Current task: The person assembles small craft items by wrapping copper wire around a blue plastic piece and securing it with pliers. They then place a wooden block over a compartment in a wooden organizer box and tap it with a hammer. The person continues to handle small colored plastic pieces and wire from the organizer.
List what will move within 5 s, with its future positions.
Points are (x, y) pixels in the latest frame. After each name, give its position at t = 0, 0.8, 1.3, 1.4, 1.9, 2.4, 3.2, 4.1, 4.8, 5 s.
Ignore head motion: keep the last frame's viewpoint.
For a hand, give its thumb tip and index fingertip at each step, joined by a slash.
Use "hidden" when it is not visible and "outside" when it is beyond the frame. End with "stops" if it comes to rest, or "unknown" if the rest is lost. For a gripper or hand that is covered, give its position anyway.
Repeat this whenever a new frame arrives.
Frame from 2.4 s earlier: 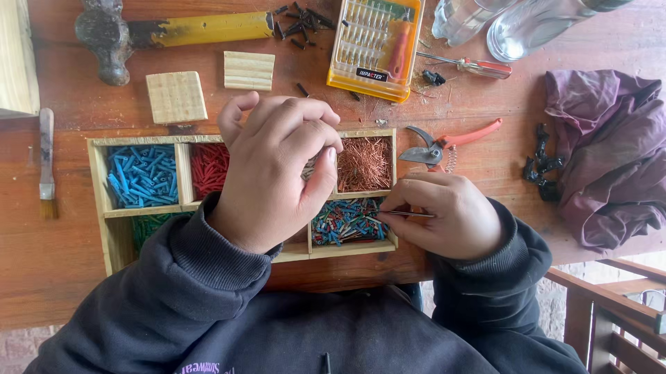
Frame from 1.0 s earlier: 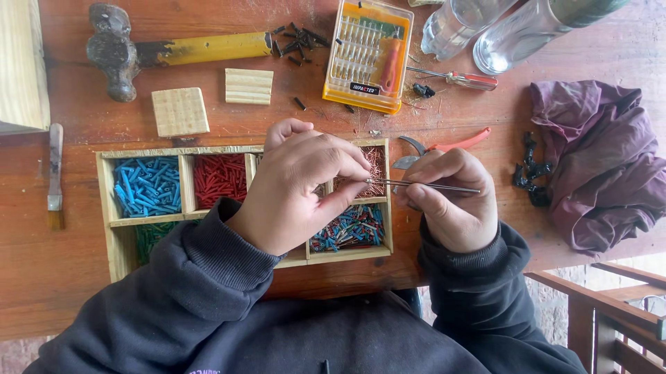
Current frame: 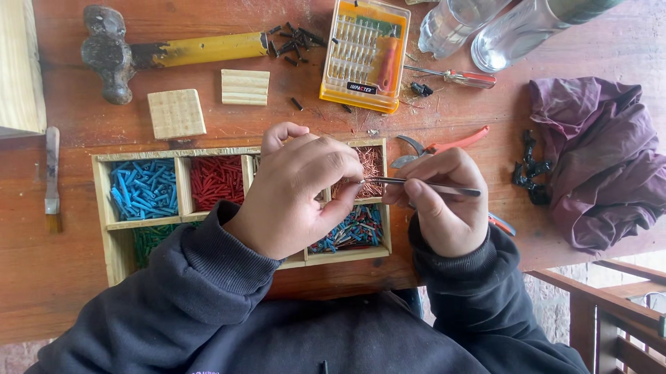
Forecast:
metal tweezers: (425, 186) (434, 186) (436, 201) (427, 204) (426, 204) (424, 206) (426, 213) (409, 204) (430, 199) (429, 198)
left hand: (357, 177)/(358, 182) (343, 179)/(337, 189) (362, 177)/(363, 179) (364, 178)/(366, 178) (367, 179)/(364, 179) (365, 176)/(364, 180) (367, 169)/(369, 169) (365, 169)/(363, 173) stops
right hand: (408, 181)/(416, 182) (418, 187)/(413, 172) (399, 195)/(417, 195) (397, 196)/(415, 198) (396, 198)/(413, 200) (392, 198)/(410, 203) (389, 191)/(402, 203) (380, 190)/(389, 193) (402, 190)/(419, 189) (397, 190)/(413, 190)

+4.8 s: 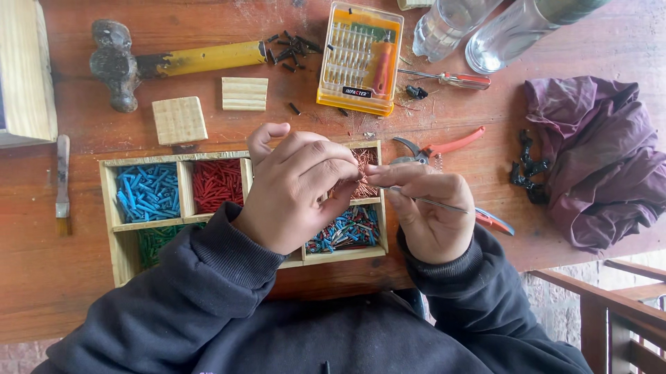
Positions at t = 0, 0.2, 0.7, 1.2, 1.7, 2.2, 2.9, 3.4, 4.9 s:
metal tweezers: (423, 198) (421, 198) (408, 205) (430, 188) (393, 192) (393, 188) (379, 203) (389, 193) (396, 192)
left hand: (356, 172)/(356, 177) (359, 173)/(358, 178) (357, 173)/(358, 177) (347, 166)/(342, 173) (347, 168)/(339, 172) (351, 173)/(341, 174) (344, 170)/(335, 172) (345, 168)/(342, 168) (347, 165)/(340, 168)
right hand: (395, 190)/(411, 190) (390, 191)/(406, 190) (375, 191)/(388, 196) (403, 181)/(416, 180) (366, 187)/(380, 186) (369, 181)/(380, 186) (357, 185)/(361, 189) (368, 183)/(379, 187) (370, 179)/(383, 184)

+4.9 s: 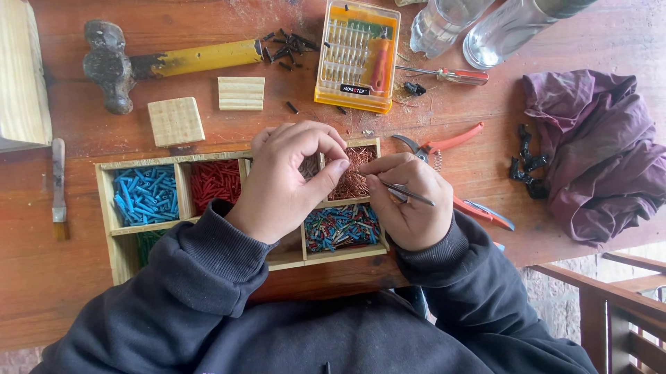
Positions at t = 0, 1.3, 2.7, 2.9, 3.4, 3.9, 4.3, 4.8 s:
metal tweezers: (396, 189) (416, 192) (416, 192) (402, 201) (395, 202) (387, 211) (385, 213) (381, 213)
left hand: (346, 163)/(340, 166) (357, 176)/(352, 175) (352, 168)/(346, 169) (334, 156)/(328, 162) (315, 150)/(309, 155) (285, 159)/(290, 159) (312, 159)/(300, 158) (320, 164)/(306, 160)
right hand: (370, 177)/(383, 181) (386, 185)/(398, 186) (393, 184)/(406, 185) (370, 187)/(381, 188) (367, 198)/(379, 191) (371, 215)/(368, 209) (363, 211)/(367, 211) (360, 209)/(363, 211)

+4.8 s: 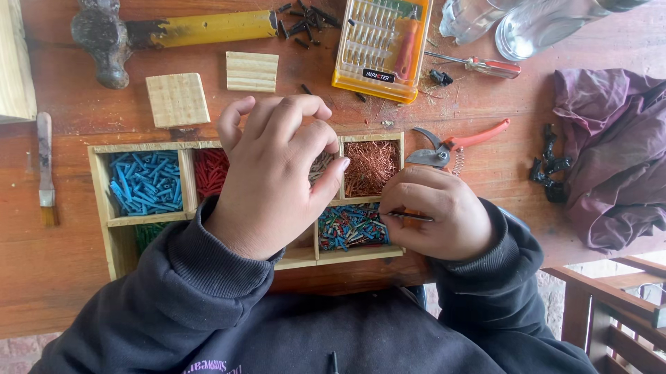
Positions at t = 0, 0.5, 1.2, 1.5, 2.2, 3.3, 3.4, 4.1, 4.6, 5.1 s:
metal tweezers: (403, 215) (420, 208) (435, 201) (446, 193) (419, 212) (405, 197) (402, 200) (438, 166) (431, 170) (433, 170)
short white insulated wire piece: hidden hidden hidden hidden hidden (379, 182) (379, 183) (398, 180) stops
left hand: (341, 160)/(329, 156) (342, 171)/(352, 182) (377, 194)/(370, 207) (349, 169)/(343, 175) (320, 158)/(312, 156) (378, 189)/(377, 179) (376, 182)/(376, 176) (392, 178)/(391, 176) (399, 180)/(393, 171) (390, 174)/(384, 177)
right hand: (380, 209)/(383, 212) (400, 209)/(404, 209) (430, 209)/(438, 197) (438, 199)/(451, 190) (402, 213)/(400, 211) (417, 202)/(424, 213) (409, 209)/(417, 217) (433, 180)/(425, 171) (398, 183)/(419, 178) (399, 182)/(421, 175)

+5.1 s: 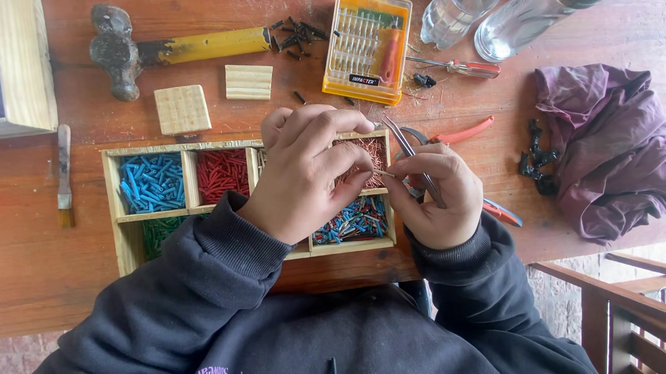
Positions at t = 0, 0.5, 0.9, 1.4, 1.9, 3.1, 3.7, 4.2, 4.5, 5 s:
metal tweezers: (413, 160) (427, 157) (423, 150) (393, 163) (452, 184) (430, 213) (433, 201) (430, 197) (425, 206) (405, 208)
short white insulated wire piece: (382, 172) (390, 169) (384, 163) hidden hidden (349, 162) (319, 155) hidden hidden hidden
left hand: (373, 164)/(366, 167) (362, 154)/(356, 164) (359, 156)/(358, 159) (376, 171)/(370, 163) (372, 170)/(381, 174) (350, 151)/(357, 159) (315, 156)/(305, 162) (323, 159)/(305, 164) (339, 166)/(329, 168) (342, 167)/(329, 173)
right hand: (384, 174)/(401, 165) (397, 168)/(416, 162) (400, 160)/(410, 146) (378, 179)/(388, 165) (478, 210)/(449, 172) (403, 201)/(422, 201) (396, 194)/(411, 184) (407, 198)/(414, 190) (405, 204)/(422, 201) (394, 204)/(405, 209)

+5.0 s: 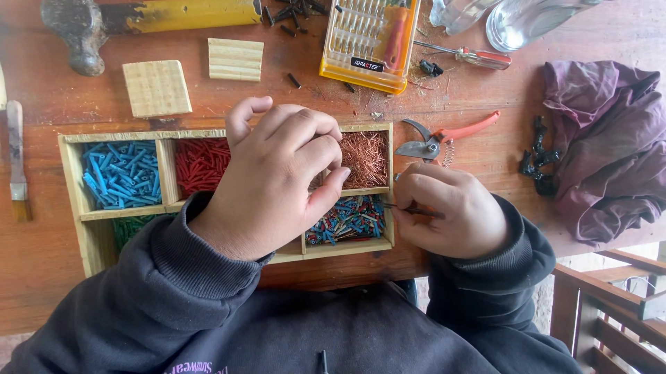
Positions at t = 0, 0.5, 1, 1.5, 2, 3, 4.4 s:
metal tweezers: (408, 209) (409, 208) (416, 207) (404, 196) (470, 194) (457, 195) (436, 216)
left hand: (344, 164)/(330, 171) (342, 163)/(330, 170) (358, 185)/(347, 181) (379, 180)/(374, 177) (366, 168)/(365, 172) (384, 175)/(380, 170) (377, 165)/(373, 171)
right hand: (396, 204)/(408, 211) (401, 203)/(412, 210) (410, 204)/(423, 209) (409, 200)/(427, 207) (437, 190)/(440, 181) (439, 193)/(453, 188) (404, 194)/(426, 203)

